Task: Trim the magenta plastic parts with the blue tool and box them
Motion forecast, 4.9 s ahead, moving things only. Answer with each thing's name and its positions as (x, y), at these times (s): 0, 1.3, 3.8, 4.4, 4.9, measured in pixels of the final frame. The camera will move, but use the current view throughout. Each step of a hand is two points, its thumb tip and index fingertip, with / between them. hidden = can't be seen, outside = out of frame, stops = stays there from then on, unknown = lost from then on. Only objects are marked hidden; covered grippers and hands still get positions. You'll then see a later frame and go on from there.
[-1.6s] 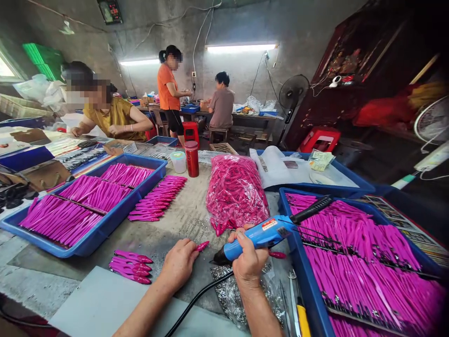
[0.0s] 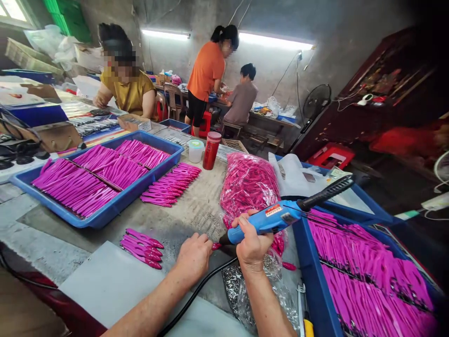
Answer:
blue electric tool with black cord: (270, 220) (227, 194) (292, 250) stops
magenta plastic part: hidden hidden (166, 213) (185, 232) (177, 236)
left hand: (208, 249)/(208, 254) (208, 249)/(210, 252) (167, 215)/(168, 215) (177, 229)/(179, 231) (198, 237)/(200, 242)
right hand: (242, 216)/(250, 214) (210, 206)/(218, 206) (270, 243)/(274, 239) (272, 240)/(274, 239) (272, 240)/(273, 239)

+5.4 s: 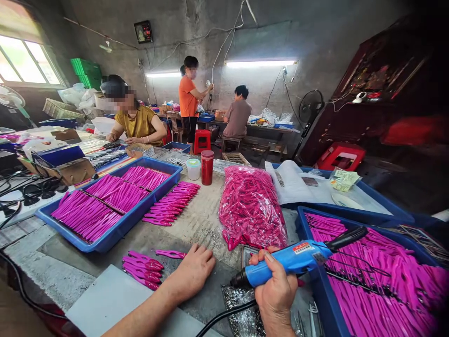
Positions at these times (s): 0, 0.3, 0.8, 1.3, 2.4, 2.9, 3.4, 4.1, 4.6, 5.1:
magenta plastic part: (171, 254) (171, 254) (171, 254) (171, 254) (181, 258) (193, 257) (193, 271) (195, 271) (194, 268) (196, 264)
left hand: (208, 266)/(210, 271) (190, 253)/(197, 260) (195, 269)/(198, 273) (192, 272)/(199, 274) (182, 257)/(181, 259) (190, 259)/(189, 262) (186, 272)/(186, 277) (186, 274)/(186, 280) (187, 270)/(187, 276) (186, 266)/(187, 274)

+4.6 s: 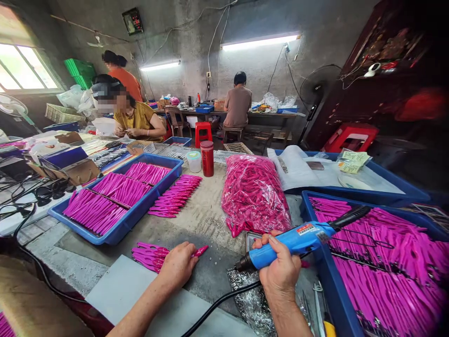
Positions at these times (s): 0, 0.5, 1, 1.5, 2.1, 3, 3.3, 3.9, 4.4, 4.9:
blue electric tool with black cord: (293, 243) (292, 242) (292, 240) (291, 241) (234, 222) (228, 220) (218, 219) (230, 225) (259, 233) (258, 232)
magenta plastic part: (196, 254) (195, 250) (198, 248) (199, 254) (201, 254) (203, 254) (203, 254) (202, 253) (210, 261) (212, 261)
left hand: (193, 257)/(193, 262) (192, 254)/(193, 261) (198, 252)/(197, 257) (195, 255)/(195, 263) (196, 259)/(200, 263) (198, 259)/(202, 263) (198, 259)/(202, 264) (196, 258)/(200, 263) (205, 265)/(207, 270) (206, 264)/(209, 271)
right hand: (271, 236)/(274, 235) (272, 235)/(275, 234) (273, 235)/(276, 234) (271, 236)/(274, 235) (212, 225)/(222, 218) (206, 224)/(217, 217) (195, 226)/(207, 220) (205, 228)/(218, 221) (233, 232)/(244, 227) (231, 230)/(242, 226)

